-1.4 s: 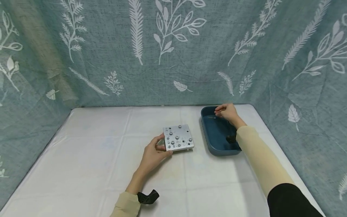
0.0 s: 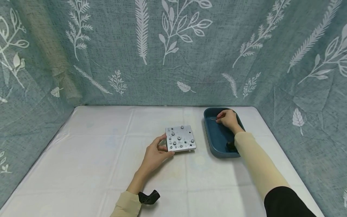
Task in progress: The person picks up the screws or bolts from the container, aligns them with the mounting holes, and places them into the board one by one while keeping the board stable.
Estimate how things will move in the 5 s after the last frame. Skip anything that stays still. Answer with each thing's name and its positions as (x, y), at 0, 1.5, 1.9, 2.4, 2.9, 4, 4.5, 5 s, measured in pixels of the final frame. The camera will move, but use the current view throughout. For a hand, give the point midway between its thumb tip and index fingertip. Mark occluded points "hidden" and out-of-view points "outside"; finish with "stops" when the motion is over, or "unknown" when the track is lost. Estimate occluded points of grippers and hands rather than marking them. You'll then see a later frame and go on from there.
small silver screw: (214, 120) (212, 112) (193, 116) (180, 122) (173, 125) (171, 128) stops
right hand: (209, 119) (205, 107) (187, 109) (173, 116) (166, 121) (163, 124) (170, 118) (200, 109)

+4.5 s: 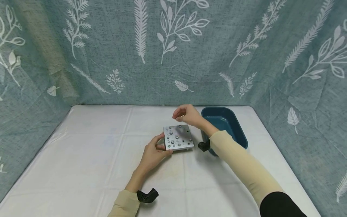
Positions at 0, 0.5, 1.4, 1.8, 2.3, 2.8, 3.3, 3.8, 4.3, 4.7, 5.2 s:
small silver screw: hidden hidden hidden hidden (206, 120) (207, 114) (198, 110) (178, 119) (170, 125) (167, 126) (165, 126)
right hand: (169, 117) (197, 108) (198, 125) (197, 124) (199, 118) (201, 110) (191, 107) (172, 114) (163, 121) (161, 124) (159, 125)

